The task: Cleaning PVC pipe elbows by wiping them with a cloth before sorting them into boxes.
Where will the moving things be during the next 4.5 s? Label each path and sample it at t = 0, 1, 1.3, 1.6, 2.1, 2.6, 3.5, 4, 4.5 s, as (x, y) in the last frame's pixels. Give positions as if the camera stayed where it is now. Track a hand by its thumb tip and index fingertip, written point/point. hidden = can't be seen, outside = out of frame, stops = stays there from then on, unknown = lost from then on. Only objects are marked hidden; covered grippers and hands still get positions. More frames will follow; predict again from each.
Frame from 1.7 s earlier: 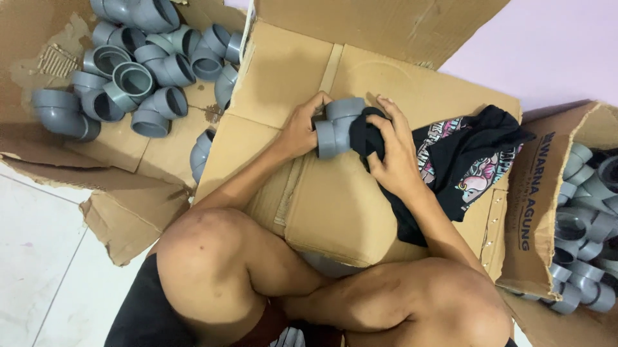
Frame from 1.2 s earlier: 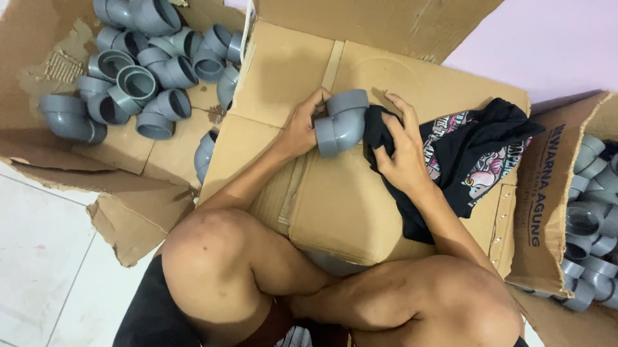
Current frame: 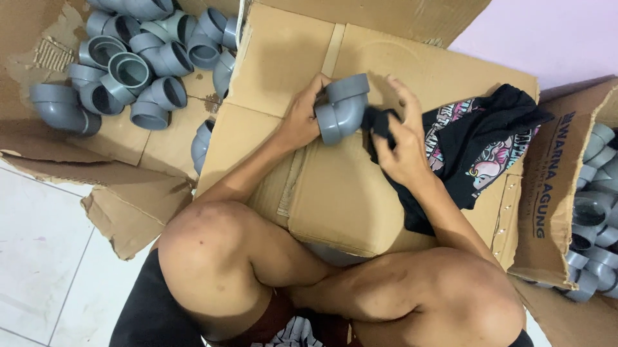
left hand: (345, 109)/(334, 100) (329, 113)/(345, 84) (330, 113)/(342, 91) (339, 115)/(336, 99) (343, 110)/(330, 99) (334, 113)/(346, 83) (333, 114)/(340, 99) (342, 116)/(334, 105) (346, 117)/(335, 106)
right hand: (373, 126)/(370, 123) (380, 133)/(362, 110) (380, 135)/(362, 106) (383, 128)/(369, 103) (359, 141)/(354, 141) (373, 130)/(363, 111) (378, 137)/(365, 110) (377, 137)/(359, 109) (374, 135)/(359, 112)

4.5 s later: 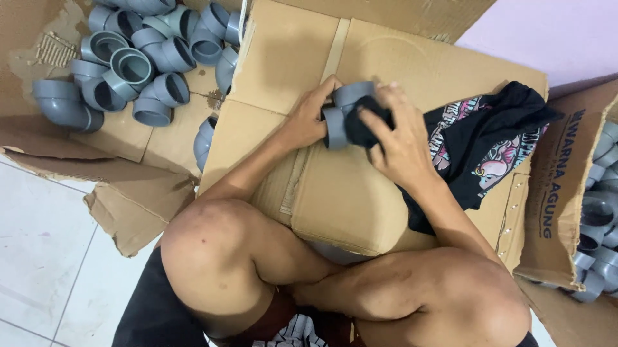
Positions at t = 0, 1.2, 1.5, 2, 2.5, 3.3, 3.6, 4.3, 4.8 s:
right hand: (378, 133)/(363, 110) (375, 128)/(367, 107) (380, 132)/(381, 112) (361, 151)/(360, 149) (376, 135)/(365, 122) (378, 126)/(366, 116) (378, 132)/(365, 113) (363, 147)/(362, 143) (377, 129)/(365, 118)

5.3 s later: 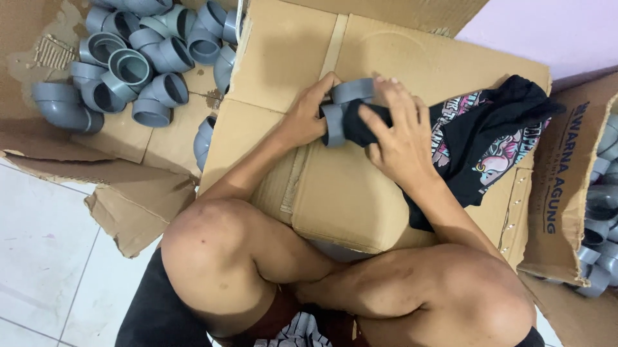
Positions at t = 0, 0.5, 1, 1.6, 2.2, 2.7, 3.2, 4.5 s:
right hand: (375, 131)/(361, 109) (374, 132)/(361, 110) (380, 129)/(371, 104) (376, 132)/(366, 109) (381, 124)/(376, 107) (383, 125)/(380, 107) (379, 128)/(381, 109) (371, 130)/(365, 116)

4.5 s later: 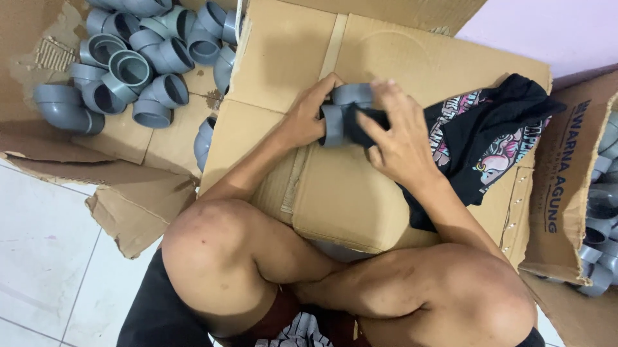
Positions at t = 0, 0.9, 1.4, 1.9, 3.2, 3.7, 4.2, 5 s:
black printed T-shirt rag: (467, 140) (469, 141) (468, 141) (469, 141) (472, 151) (468, 156) (461, 160) (458, 153)
left hand: (348, 113)/(342, 101) (345, 113)/(340, 102) (346, 113)/(339, 103) (347, 111)/(338, 102) (332, 111)/(344, 92) (337, 112)/(333, 93) (335, 110)/(343, 75) (340, 109)/(337, 97)
right hand: (372, 129)/(366, 116) (381, 130)/(367, 108) (375, 131)/(357, 113) (383, 128)/(371, 107) (367, 131)/(348, 110) (379, 125)/(370, 88) (354, 138)/(337, 108) (360, 135)/(346, 106)

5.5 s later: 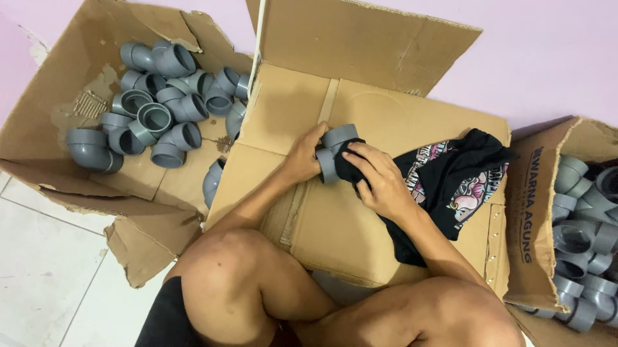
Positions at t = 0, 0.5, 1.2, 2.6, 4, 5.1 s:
right hand: (363, 172)/(346, 152) (363, 167)/(355, 139) (354, 178)/(339, 169) (367, 175)/(351, 152) (371, 170)/(361, 150) (356, 175)/(350, 166)

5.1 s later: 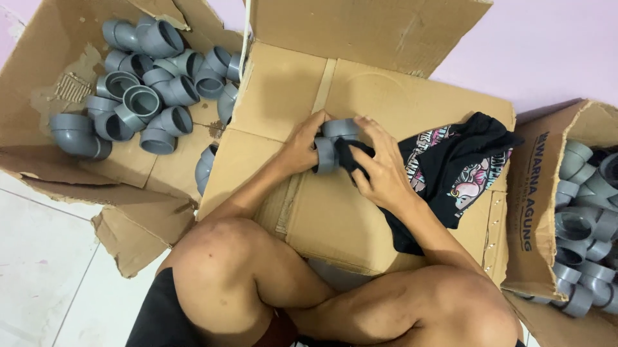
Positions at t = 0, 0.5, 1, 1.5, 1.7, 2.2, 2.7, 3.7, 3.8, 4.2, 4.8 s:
gray PVC pipe elbow: (334, 144) (332, 145) (331, 141) (331, 140) (331, 140) (329, 138) (329, 135) (324, 130) (323, 129) (322, 127) (320, 125)
left hand: (342, 144)/(330, 134) (341, 146)/(330, 135) (337, 141)/(327, 132) (336, 139)/(326, 131) (335, 138)/(326, 131) (332, 137)/(324, 129) (330, 135)/(323, 125) (324, 128)/(321, 120) (324, 128)/(321, 120) (321, 124)/(319, 119) (318, 124)/(317, 120)
right hand: (352, 160)/(346, 151) (347, 164)/(344, 151) (349, 158)/(350, 148) (346, 169)/(342, 150) (346, 167)/(346, 147) (345, 167)/(344, 144) (346, 162)/(346, 140) (339, 166)/(341, 140) (338, 167)/(338, 141) (336, 170)/(337, 148) (341, 161)/(344, 137)

